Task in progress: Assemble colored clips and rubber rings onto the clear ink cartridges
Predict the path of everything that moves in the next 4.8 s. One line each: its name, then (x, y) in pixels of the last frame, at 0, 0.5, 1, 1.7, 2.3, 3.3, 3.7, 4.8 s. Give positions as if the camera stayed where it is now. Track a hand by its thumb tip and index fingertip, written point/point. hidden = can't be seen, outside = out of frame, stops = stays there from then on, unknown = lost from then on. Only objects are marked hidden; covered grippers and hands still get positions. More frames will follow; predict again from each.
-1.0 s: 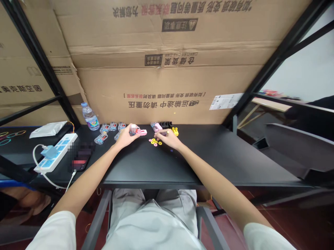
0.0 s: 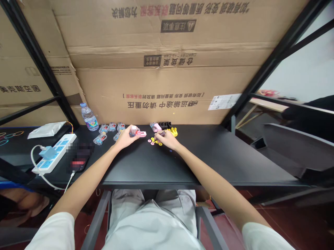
clear ink cartridge: (134, 133) (134, 131) (142, 132) (142, 131) (144, 134) (140, 133) (140, 140) (133, 139)
pink cartridge clip: (141, 133) (142, 133) (148, 137) (147, 139) (149, 143) (166, 133) stops
small thin screwdriver: (161, 133) (167, 129) (156, 138) (157, 136) (156, 138) hidden hidden hidden
left hand: (140, 135)/(138, 131) (140, 135)/(137, 130) (145, 139)/(144, 134) (142, 135)/(143, 133) (144, 138)/(145, 137) (142, 137)/(139, 133) (141, 140)/(136, 137) (137, 139)/(137, 141)
right hand: (155, 136)/(156, 141) (160, 125)/(157, 130) (150, 138)/(148, 138) (150, 135)/(148, 135) (151, 139)/(151, 141) (167, 130)/(169, 133) (168, 132)/(170, 131) (148, 131)/(148, 129)

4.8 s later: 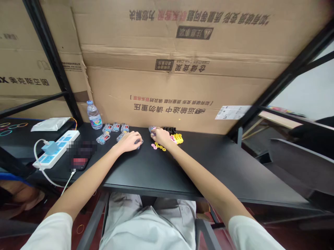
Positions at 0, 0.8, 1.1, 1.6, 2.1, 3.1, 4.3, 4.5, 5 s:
clear ink cartridge: (138, 142) (128, 139) (125, 138) stops
clear ink cartridge: (152, 130) (145, 137) (145, 136) (146, 135) (147, 145) (147, 145) (148, 148) (147, 145) (146, 145)
pink cartridge clip: hidden (152, 138) (154, 144) (155, 142) (156, 153) (156, 155) (156, 158) (155, 155) (155, 153)
left hand: (141, 142)/(141, 144) (141, 140)/(145, 134) (153, 146)/(156, 143) (150, 139)/(146, 135) (153, 155)/(150, 147) (152, 156)/(152, 148) (150, 160)/(152, 153) (151, 156)/(150, 149) (151, 156)/(152, 150)
right hand: (152, 135)/(152, 133) (147, 140)/(149, 136) (153, 146)/(154, 143) (156, 146)/(157, 143) (171, 131)/(161, 145) (159, 148)/(157, 150) (157, 142)/(159, 151) (159, 139)/(159, 146) (157, 147)/(156, 151)

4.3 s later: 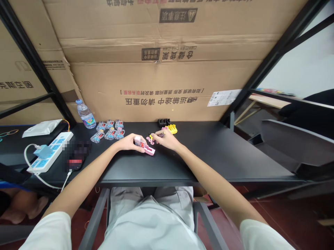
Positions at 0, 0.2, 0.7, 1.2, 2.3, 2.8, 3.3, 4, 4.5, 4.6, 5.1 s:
clear ink cartridge: (140, 141) (139, 139) (138, 139) (138, 138) hidden (134, 132) (126, 125) (131, 127) (140, 128) stops
pink cartridge clip: (149, 150) (149, 147) (148, 146) (148, 146) hidden (144, 133) (137, 128) (141, 129) (149, 134) (149, 134) (147, 136)
small thin screwdriver: (159, 135) (163, 133) (162, 137) (160, 136) (163, 135) (163, 133) (154, 138) (167, 128) (155, 135) (155, 135) (155, 138)
right hand: (150, 134)/(153, 143) (152, 131)/(153, 139) (151, 139)/(150, 143) (148, 135)/(147, 143) (149, 134)/(148, 140) (152, 129)/(150, 138) (144, 137)/(142, 146) (160, 125)/(157, 135) (148, 138)/(149, 136) stops

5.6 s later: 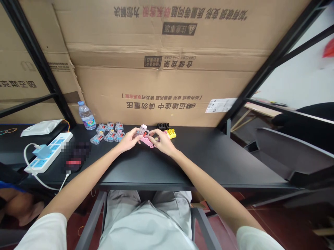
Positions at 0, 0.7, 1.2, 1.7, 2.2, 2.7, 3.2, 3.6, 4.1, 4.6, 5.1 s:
clear ink cartridge: (142, 131) (142, 131) (138, 133) (139, 136) (134, 138) (132, 139) (130, 137) (129, 137) (132, 139) (131, 136) (129, 133)
pink cartridge clip: (147, 141) (148, 140) (162, 132) stops
small thin screwdriver: (156, 138) hidden hidden hidden hidden (188, 127) (180, 134) (178, 133) stops
left hand: (144, 136)/(143, 134) (143, 135)/(143, 131) (141, 136)/(137, 135) (140, 139)/(140, 129) (136, 138)/(135, 131) (137, 141)/(138, 140) (133, 139)/(136, 133) (133, 139)/(136, 132) (136, 141)/(137, 138) stops
right hand: (148, 137)/(149, 136) (150, 139)/(154, 142) (164, 130)/(167, 133) (164, 133)/(163, 133) (168, 128)/(165, 126) (186, 120)/(182, 127) (180, 134)/(177, 133) (179, 132)/(178, 131) (165, 130)/(161, 129) (145, 145)/(144, 137) (149, 137)/(145, 131)

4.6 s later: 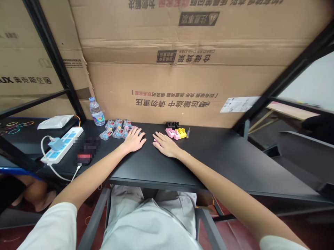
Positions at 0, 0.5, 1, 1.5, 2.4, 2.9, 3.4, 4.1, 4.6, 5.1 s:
left hand: (145, 139)/(145, 134) (145, 140)/(146, 134) (148, 143)/(143, 131) (148, 142)/(144, 131) (156, 150)/(154, 140) stops
right hand: (154, 144)/(152, 136) (158, 135)/(153, 130) (152, 146)/(152, 135) (151, 140)/(151, 132) (157, 152)/(155, 142) (159, 150)/(156, 141) (159, 150)/(156, 142) (160, 146)/(156, 139) (161, 147)/(156, 139) (160, 149)/(157, 142)

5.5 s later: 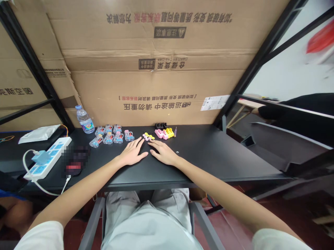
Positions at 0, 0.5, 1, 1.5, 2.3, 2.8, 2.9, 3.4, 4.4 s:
pink cartridge clip: (159, 133) (159, 133) (159, 133) (159, 133) (159, 133) (159, 133) (158, 133) (156, 134) (148, 139)
left hand: (147, 153)/(145, 140) (148, 153)/(145, 142) (148, 152)/(145, 139) (148, 152)/(145, 142) (131, 136)/(132, 128) (126, 136)/(128, 132) (127, 136)/(129, 132) (129, 137)/(131, 137) (132, 138)/(131, 131)
right hand: (151, 150)/(147, 143) (151, 150)/(147, 144) (151, 150)/(147, 143) (151, 150)/(147, 144) (163, 125)/(159, 125) (162, 129)/(160, 130) (159, 130)/(158, 132) (156, 130)/(159, 135) (149, 137)/(149, 139)

